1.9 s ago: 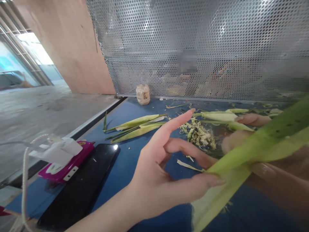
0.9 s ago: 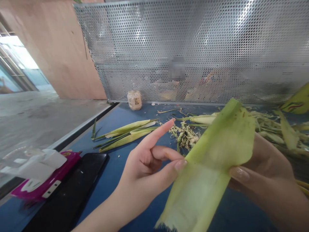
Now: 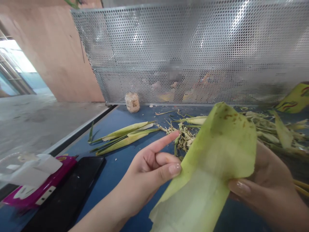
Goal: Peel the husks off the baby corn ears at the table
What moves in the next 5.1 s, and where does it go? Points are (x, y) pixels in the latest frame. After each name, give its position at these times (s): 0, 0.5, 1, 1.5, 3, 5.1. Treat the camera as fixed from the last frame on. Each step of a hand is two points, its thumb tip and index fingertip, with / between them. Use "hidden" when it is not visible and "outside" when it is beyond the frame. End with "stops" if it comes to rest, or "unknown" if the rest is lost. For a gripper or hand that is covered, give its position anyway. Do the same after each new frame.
broad green corn husk: (208, 173) (201, 166) (193, 154) (190, 155) (199, 173) (197, 146)
left hand: (181, 164)/(175, 134) (177, 160)/(160, 121) (175, 168)/(170, 130) (176, 170)/(175, 128) (177, 163)/(170, 131) unknown
right hand: (224, 187)/(225, 135) (215, 166)/(219, 136) (198, 157)/(202, 136) (191, 164)/(194, 139) (213, 170)/(218, 134) (201, 138)/(208, 127)

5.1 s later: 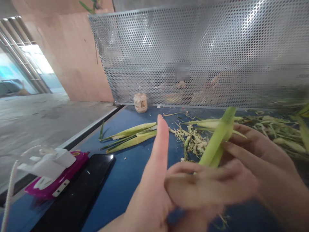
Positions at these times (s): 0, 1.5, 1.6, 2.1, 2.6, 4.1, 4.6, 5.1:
broad green corn husk: (214, 150) (231, 149) (228, 151) (230, 156) (244, 183) (255, 173) (227, 156) (229, 158)
right hand: (220, 141)/(226, 129) (246, 154)/(259, 144) (249, 155)/(263, 146) (253, 161)/(265, 150) (280, 203)/(271, 199) (302, 181)/outside outside outside

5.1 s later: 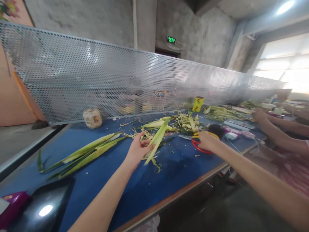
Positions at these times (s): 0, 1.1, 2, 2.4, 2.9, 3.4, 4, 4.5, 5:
broad green corn husk: (157, 140) (186, 125) (187, 126) (167, 141) (155, 146) (160, 151) (160, 153) (163, 155) (165, 154)
red and yellow scissors: (196, 140) (210, 134) (206, 129) (198, 138) (196, 143) stops
long pale corn husk piece: (154, 124) (154, 124) (154, 124) (154, 124) (154, 124) (154, 124) (158, 124) (160, 124) (161, 119)
left hand: (157, 145)/(146, 132) (182, 128)/(175, 121) (185, 127)/(177, 119) (164, 141)/(164, 130) (149, 150)/(152, 137) (151, 156)/(157, 146) (150, 158)/(156, 150) (152, 160)/(159, 152) (154, 162)/(160, 155)
right hand: (198, 144)/(199, 141) (203, 133)/(202, 137) (204, 129)/(206, 134) (195, 138)/(202, 143) (198, 144)/(201, 145) (167, 134)/(166, 137) (151, 130)/(150, 131) (160, 130)/(161, 133) (169, 117)/(170, 118)

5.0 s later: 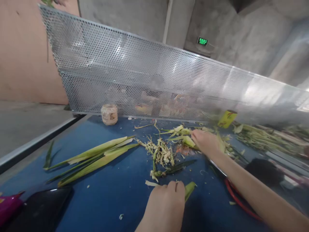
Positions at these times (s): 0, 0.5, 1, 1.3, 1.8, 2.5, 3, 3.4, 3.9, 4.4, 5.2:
broad green corn husk: (188, 191) (189, 192) (195, 194) (194, 195) (193, 195) (193, 197) (189, 195) (181, 194) (185, 200) (188, 200) (189, 199)
long pale corn husk piece: (182, 131) (191, 128) stops
left hand: (173, 200)/(180, 188) (175, 199)/(182, 191) (181, 199)/(188, 181) (181, 200)/(188, 183) (180, 198)/(187, 182) (187, 193)/(184, 162) (179, 173)/(171, 155) (175, 185)/(181, 174) (176, 187)/(185, 184) (181, 192)/(186, 186) (181, 191)/(187, 186)
right hand: (195, 133)/(195, 133) (205, 129)/(210, 134) (202, 195)/(208, 210) (213, 192)/(216, 205) (204, 197)/(206, 212) (201, 194)/(201, 202) (200, 187)/(201, 198) (192, 182)/(198, 194) (179, 139)/(176, 138) (176, 136)/(175, 138) (180, 134)/(179, 134)

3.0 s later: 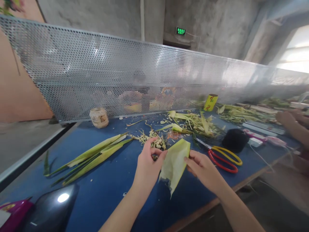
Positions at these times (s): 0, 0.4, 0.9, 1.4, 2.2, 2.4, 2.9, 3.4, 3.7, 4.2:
left hand: (165, 151)/(158, 139) (165, 161)/(169, 152) (166, 163)/(173, 159) (170, 165)/(174, 160) (170, 164)/(175, 160) (170, 164)/(174, 160) (170, 164)/(175, 160) (169, 162)/(173, 158) (171, 164)/(175, 160) (170, 162)/(175, 155)
right hand: (183, 157)/(185, 165) (179, 156)/(184, 164) (168, 127)/(165, 127) (166, 126)/(165, 127) (169, 123)/(169, 123) (169, 123)/(171, 123) (176, 128)/(175, 126) (189, 93)/(193, 90) (187, 114)/(187, 114) (193, 158)/(195, 166)

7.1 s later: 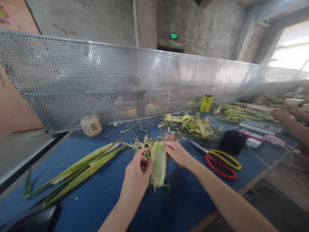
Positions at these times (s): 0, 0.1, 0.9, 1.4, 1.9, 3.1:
broad green corn husk: (158, 164) (158, 163) (144, 157) (139, 157) (139, 157) (135, 152)
thin corn husk strip: hidden (145, 190) (145, 190) (135, 200) (133, 206) (156, 163)
left hand: (151, 159)/(149, 151) (150, 157)/(147, 150) (141, 152)/(135, 145) (134, 154)/(131, 146) (133, 154)/(130, 146) (130, 153)/(127, 143)
right hand: (165, 149)/(167, 154) (166, 147)/(168, 153) (158, 156)/(157, 159) (145, 204)/(141, 201) (135, 202)/(134, 203) (153, 151)/(156, 149)

